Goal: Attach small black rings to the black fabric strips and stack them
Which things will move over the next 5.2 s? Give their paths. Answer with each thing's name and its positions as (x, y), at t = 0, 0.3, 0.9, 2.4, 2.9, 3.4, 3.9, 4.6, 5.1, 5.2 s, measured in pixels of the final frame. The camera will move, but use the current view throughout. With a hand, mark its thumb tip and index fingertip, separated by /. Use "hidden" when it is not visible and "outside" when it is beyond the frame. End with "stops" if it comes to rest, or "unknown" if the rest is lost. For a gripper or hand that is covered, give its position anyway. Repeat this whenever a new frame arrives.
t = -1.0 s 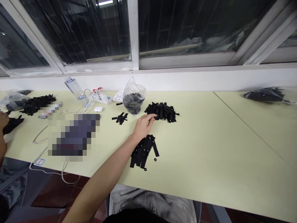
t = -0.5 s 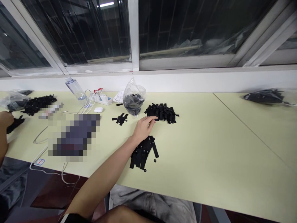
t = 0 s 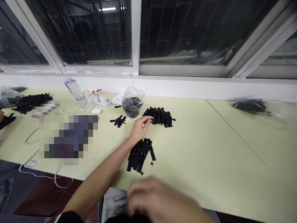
black fabric strip: (152, 152) (152, 152) (150, 146) (154, 127) (152, 127) (153, 129) (151, 131) (153, 132) stops
left hand: (150, 120)/(154, 118) (147, 118)/(150, 117) (149, 125)/(151, 125) (152, 128)/(154, 129) (151, 127)/(152, 128) (153, 128)/(154, 130) (151, 126)/(155, 129) (153, 130)/(156, 132) stops
right hand: (150, 184)/(138, 195) (150, 138)/(148, 137) (152, 137)/(153, 138) (156, 129)/(154, 128) (156, 131)/(153, 130) (157, 130)/(154, 130) (156, 129)/(156, 131) (157, 130)/(156, 132) (159, 132)/(154, 134) (159, 132)/(153, 133)

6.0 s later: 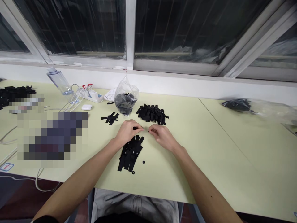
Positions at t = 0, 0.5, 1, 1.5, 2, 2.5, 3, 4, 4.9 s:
black fabric strip: (138, 128) (142, 127) (140, 124) (140, 123) (142, 123) (143, 124) (147, 125) (150, 126) (153, 127)
small black ring: (148, 131) (148, 131) (148, 131) (148, 131) (148, 131) (148, 131) (148, 131) (148, 131) (148, 124)
left hand: (145, 130)/(143, 130) (141, 127)/(145, 128) (139, 125)/(145, 123) (139, 126)/(146, 121) (141, 126)/(146, 121) (142, 126)/(147, 121) (146, 129)/(151, 122) (149, 131)/(153, 124) (145, 129)/(149, 131)
right hand: (152, 132)/(151, 134) (150, 132)/(149, 134) (150, 131)/(148, 130) (146, 132)/(144, 134) (150, 128)/(149, 129) (148, 128)/(148, 127) (149, 127)/(150, 127) (151, 126)/(151, 124) (158, 124)/(158, 121)

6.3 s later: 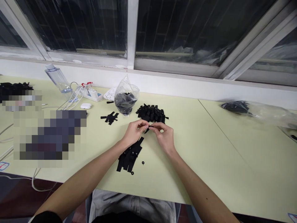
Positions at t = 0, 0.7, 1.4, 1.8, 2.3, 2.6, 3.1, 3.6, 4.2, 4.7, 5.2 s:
black fabric strip: (140, 142) (140, 142) (140, 142) (140, 142) (143, 139) (147, 128) (150, 126) (149, 127) (147, 124) (148, 125) (148, 130)
left hand: (148, 126)/(150, 126) (149, 128)/(152, 127) (142, 121)/(146, 117) (141, 119)/(139, 123) (142, 121)/(133, 126) (146, 124)/(140, 127) (148, 128)/(149, 127) (147, 127)/(149, 126) (145, 125)/(147, 127) (146, 126)/(148, 127) (147, 123)/(150, 126)
right hand: (152, 127)/(151, 127) (152, 127)/(153, 130) (165, 106)/(164, 106) (143, 137)/(142, 136) (150, 132)/(148, 135) (155, 126)/(154, 127) (157, 123)/(155, 123) (152, 126)/(149, 127) (150, 128)/(147, 126) (151, 127)/(148, 127) (152, 127)/(152, 127)

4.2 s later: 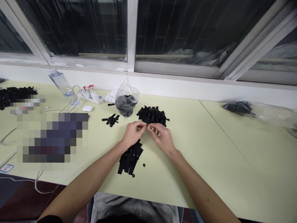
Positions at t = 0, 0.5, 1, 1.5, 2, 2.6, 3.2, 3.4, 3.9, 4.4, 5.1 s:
black fabric strip: (147, 126) (149, 127) (149, 132) (154, 134) (152, 134) (149, 133) (151, 133) (150, 133) (150, 132) (145, 130) (139, 131)
right hand: (150, 130)/(147, 128) (152, 128)/(149, 129) (152, 128)/(153, 129) (152, 129)/(153, 130) (152, 130)/(153, 132) (154, 130)/(150, 132) (156, 130)/(153, 132) (155, 130)/(152, 132) (154, 130)/(149, 130) (153, 130)/(149, 132) (152, 134)/(149, 136)

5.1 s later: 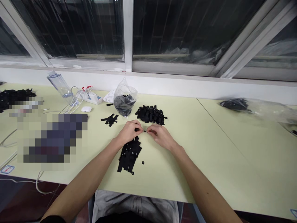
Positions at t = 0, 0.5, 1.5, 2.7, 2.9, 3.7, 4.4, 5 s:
black fabric strip: (137, 129) (138, 128) (145, 124) (146, 125) (146, 127) (146, 131) (149, 125) (147, 125)
left hand: (144, 131)/(145, 131) (142, 124)/(145, 124) (146, 126)/(147, 120) (146, 125)/(147, 122) (146, 125)/(147, 123) (147, 127)/(150, 123) (145, 132)/(146, 132) (144, 131)/(145, 131)
right hand: (150, 132)/(148, 134) (149, 132)/(148, 133) (148, 126)/(147, 126) (149, 126)/(149, 125) (148, 127)/(148, 127) (149, 126)/(150, 125) (153, 123)/(154, 124) (149, 126)/(151, 126)

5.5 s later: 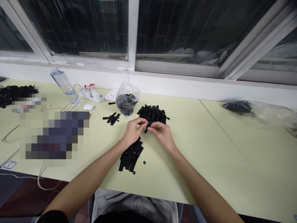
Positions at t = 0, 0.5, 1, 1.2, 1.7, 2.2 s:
black fabric strip: (147, 128) (149, 128) (150, 128) (155, 125) hidden hidden
left hand: (146, 124)/(148, 124) (148, 126)/(150, 126) (150, 126)/(151, 127) (148, 125)/(151, 124) (142, 121)/(145, 119) (139, 119)/(141, 118)
right hand: (149, 128)/(150, 128) (152, 126)/(152, 127) (152, 126)/(153, 127) (159, 122)/(159, 123) (165, 108)/(166, 107) (138, 140)/(140, 139)

